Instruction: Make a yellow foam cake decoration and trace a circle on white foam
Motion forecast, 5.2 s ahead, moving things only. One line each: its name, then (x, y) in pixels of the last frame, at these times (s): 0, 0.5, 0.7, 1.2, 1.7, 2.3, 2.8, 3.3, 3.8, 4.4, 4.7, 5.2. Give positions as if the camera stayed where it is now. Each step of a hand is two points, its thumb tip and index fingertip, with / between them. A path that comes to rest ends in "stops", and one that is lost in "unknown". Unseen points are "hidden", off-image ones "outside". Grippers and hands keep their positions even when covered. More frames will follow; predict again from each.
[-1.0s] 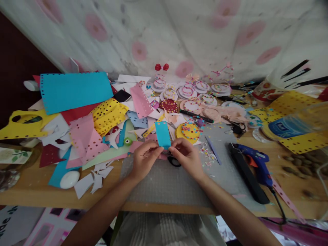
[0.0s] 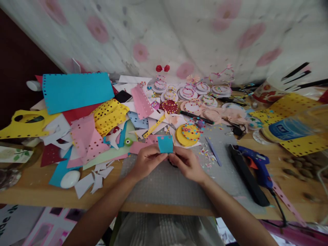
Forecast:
small blue paper piece: (166, 144) (163, 137) (164, 137) (168, 139) (167, 153) (165, 155) (165, 138) (167, 139) (168, 140) (167, 140) (168, 140) (167, 143)
left hand: (167, 154)/(169, 157) (164, 150)/(160, 149) (165, 151)/(166, 149) (164, 148)/(165, 147) (166, 150)/(164, 149) (165, 150)/(165, 152) (165, 150)/(166, 149) (165, 151)/(166, 149) (165, 150)/(159, 147) (165, 150)/(161, 145) (166, 150)/(163, 149) (165, 152)/(165, 157)
right hand: (168, 156)/(172, 163) (170, 153)/(174, 151) (170, 152)/(171, 150) (169, 151)/(168, 148) (170, 151)/(167, 151) (168, 151)/(168, 152) (170, 150)/(170, 149) (169, 150)/(172, 150) (170, 149)/(172, 149) (169, 149)/(175, 149) (170, 149)/(181, 147) (167, 154)/(172, 158)

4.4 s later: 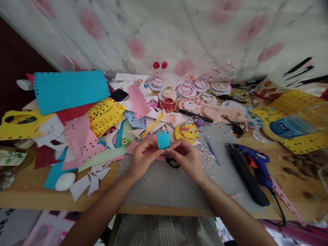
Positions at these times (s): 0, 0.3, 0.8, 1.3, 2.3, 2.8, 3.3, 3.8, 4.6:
small blue paper piece: (164, 140) (165, 140) (164, 143) (160, 143) (163, 141) (163, 146) (164, 164) (165, 157) (163, 157)
left hand: (163, 150)/(159, 146) (163, 151)/(161, 150) (163, 153)/(163, 158) (158, 149)/(162, 155) (163, 152)/(163, 151) (162, 149)/(161, 147) (160, 156)/(164, 154) stops
right hand: (166, 150)/(173, 149) (168, 150)/(179, 148) (164, 155)/(169, 159) (165, 157)/(163, 154) (168, 150)/(177, 150) (167, 150)/(168, 149) (173, 155)/(166, 153) (168, 153)/(164, 151) (169, 156)/(170, 149)

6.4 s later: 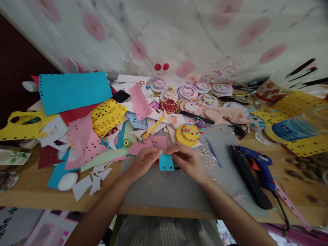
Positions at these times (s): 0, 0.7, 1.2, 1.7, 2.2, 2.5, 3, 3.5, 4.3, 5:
small blue paper piece: (166, 162) (167, 160) (165, 161) (165, 163) (164, 163) (165, 158) (167, 158) (166, 160) (162, 164) (171, 195)
left hand: (161, 151)/(160, 163) (164, 159)/(166, 160) (162, 155)/(164, 157) (161, 155)/(162, 158) (162, 155)/(160, 158) (162, 153)/(163, 154) (164, 154)/(167, 153) (162, 158)/(166, 161) (163, 166)/(165, 165) (157, 181)/(169, 182)
right hand: (171, 153)/(167, 156) (168, 156)/(168, 156) (167, 156)/(167, 155) (166, 155)/(167, 156) (170, 161)/(167, 162) (170, 159)/(166, 155) (169, 153)/(167, 153) (168, 157)/(166, 159) (170, 167)/(170, 165) (186, 201)/(179, 202)

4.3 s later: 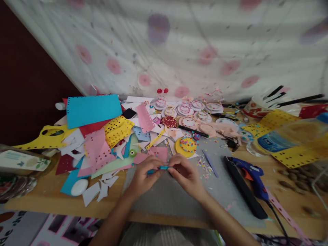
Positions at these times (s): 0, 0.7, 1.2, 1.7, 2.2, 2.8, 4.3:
small blue paper piece: (163, 168) (170, 190) (175, 191) (173, 196) (173, 184) (172, 186) (170, 181)
left hand: (164, 170)/(166, 169) (160, 180)/(168, 180) (166, 186)/(173, 185) (165, 194)/(173, 193) (167, 192)/(164, 182) (169, 193)/(166, 194) (166, 184)/(167, 190)
right hand: (170, 170)/(170, 168) (181, 194)/(175, 192) (177, 190)/(174, 188) (173, 197)/(173, 195) (176, 196)/(175, 196) (176, 195)/(184, 190) (173, 187)/(179, 183)

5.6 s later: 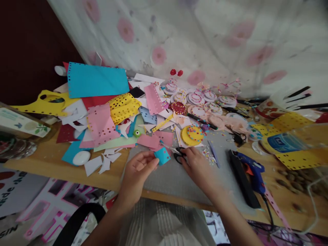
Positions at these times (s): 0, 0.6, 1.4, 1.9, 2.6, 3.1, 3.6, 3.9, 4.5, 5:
small blue paper piece: (162, 156) (168, 155) (171, 157) (172, 156) (172, 155) (173, 158) (175, 159) (175, 159) (169, 161) (168, 161)
black-handled scissors: (177, 153) (178, 183) (177, 179) (178, 178) (177, 178) (177, 174) (178, 174) (179, 174) (178, 172) (174, 173)
blue paper offcut with punched holes: hidden hidden hidden hidden hidden hidden hidden hidden (173, 152) (165, 151)
left hand: (158, 158)/(155, 155) (163, 157)/(161, 153) (167, 160)/(165, 156) (167, 158)/(157, 150) (167, 159)/(154, 154) (169, 160)/(158, 157) (170, 160)/(159, 158) (170, 161)/(159, 159) (168, 160)/(157, 157) (167, 160)/(155, 158)
right hand: (182, 157)/(181, 155) (183, 204)/(173, 204) (182, 193)/(175, 201) (180, 192)/(177, 202) (176, 190)/(176, 201) (178, 187)/(175, 199) (179, 186)/(176, 198) (182, 187)/(178, 197) (179, 182)/(175, 192) (176, 183)/(176, 195)

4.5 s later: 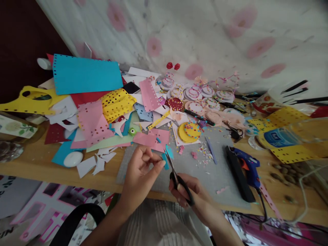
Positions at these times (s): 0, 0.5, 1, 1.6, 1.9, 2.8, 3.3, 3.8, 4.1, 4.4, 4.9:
small blue paper piece: (165, 161) (164, 161) (162, 161) (160, 168) (165, 176) (163, 175) (167, 174) (171, 171) (172, 170) (174, 169) (170, 166)
black-handled scissors: (174, 173) (171, 174) (172, 173) (172, 153) stops
blue paper offcut with punched holes: (170, 152) (161, 151) (160, 149) (161, 140) stops
left hand: (164, 160)/(152, 158) (163, 161)/(150, 159) (161, 161)/(149, 159) (157, 167)/(153, 160) (163, 175)/(162, 169) (160, 170)/(155, 170) (165, 176)/(164, 171) (166, 173)/(167, 170) (167, 172)/(170, 171) (168, 172)/(171, 171) (171, 173)/(170, 166)
right hand: (176, 183)/(172, 193) (173, 185)/(172, 196) (172, 183)/(173, 194) (177, 162)/(178, 152) (174, 164)/(171, 162) (186, 165)/(184, 167) (176, 177)/(172, 176) (177, 175)/(176, 175) (177, 176)/(176, 176) (179, 176)/(175, 176) (176, 180)/(170, 168)

